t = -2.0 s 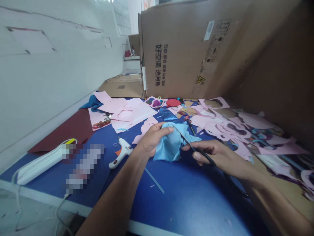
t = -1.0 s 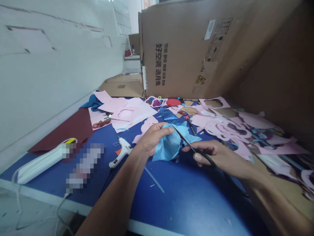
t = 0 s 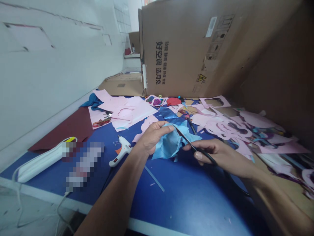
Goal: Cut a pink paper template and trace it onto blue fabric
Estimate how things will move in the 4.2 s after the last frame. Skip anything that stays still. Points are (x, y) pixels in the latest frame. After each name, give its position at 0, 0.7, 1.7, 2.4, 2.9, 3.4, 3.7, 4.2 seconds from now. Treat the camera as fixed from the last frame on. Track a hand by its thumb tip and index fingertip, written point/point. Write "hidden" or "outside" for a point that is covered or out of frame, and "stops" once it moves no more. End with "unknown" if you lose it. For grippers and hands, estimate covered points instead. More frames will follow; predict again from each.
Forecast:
left hand: (178, 128)/(173, 130) (179, 130)/(174, 134) (179, 131)/(173, 133) (177, 133)/(172, 133) (178, 134)/(172, 134) (180, 134)/(172, 135) (179, 134)/(173, 135) (175, 129)/(171, 123)
right hand: (191, 155)/(181, 152) (192, 156)/(183, 153) (193, 157)/(185, 154) (194, 161)/(186, 154) (193, 162)/(185, 153) (193, 162)/(186, 153) (193, 162)/(186, 154) (194, 153)/(187, 149)

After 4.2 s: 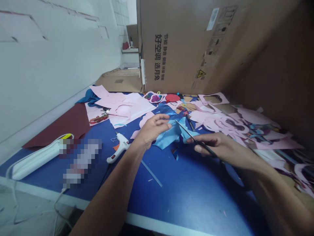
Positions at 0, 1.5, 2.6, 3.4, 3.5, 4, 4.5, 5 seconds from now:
black-handled scissors: (194, 139) (197, 127) (188, 132) (182, 137) (181, 138) (179, 141) (183, 139) (181, 140)
light blue fabric piece: (169, 136) (174, 116) (178, 126) (170, 123) (170, 124) (170, 126) (163, 124) (162, 123)
left hand: (173, 126)/(169, 119) (161, 119)/(166, 124) (176, 116)/(175, 125) (163, 114)/(162, 116) (162, 115)/(162, 116) (163, 115)/(166, 115) (167, 114)/(163, 119) (165, 115)/(160, 119)
right hand: (192, 149)/(185, 145) (197, 135)/(202, 146) (185, 138)/(179, 136) (178, 144)/(173, 142) (177, 145)/(172, 144) stops

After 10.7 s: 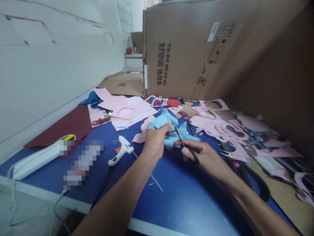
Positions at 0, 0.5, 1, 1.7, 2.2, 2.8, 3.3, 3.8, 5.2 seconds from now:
left hand: (174, 125)/(170, 126) (176, 125)/(171, 126) (176, 125)/(170, 125) (176, 126)/(171, 126) (177, 126)/(170, 126) (178, 128)/(172, 127) (178, 130)/(173, 129) (176, 124)/(172, 124) (175, 125)/(169, 122)

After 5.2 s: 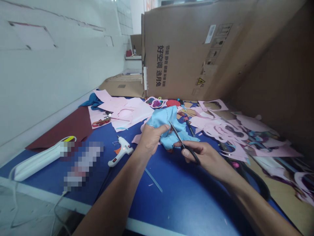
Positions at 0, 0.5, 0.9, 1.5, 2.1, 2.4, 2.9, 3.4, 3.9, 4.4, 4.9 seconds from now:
left hand: (174, 126)/(168, 123) (173, 126)/(168, 121) (173, 128)/(167, 124) (168, 118)/(164, 119) (164, 116)/(164, 115) (164, 116)/(166, 116) (164, 117)/(168, 114) (166, 119)/(169, 118) (166, 119)/(168, 118) (165, 119)/(168, 119) (171, 123)/(168, 121)

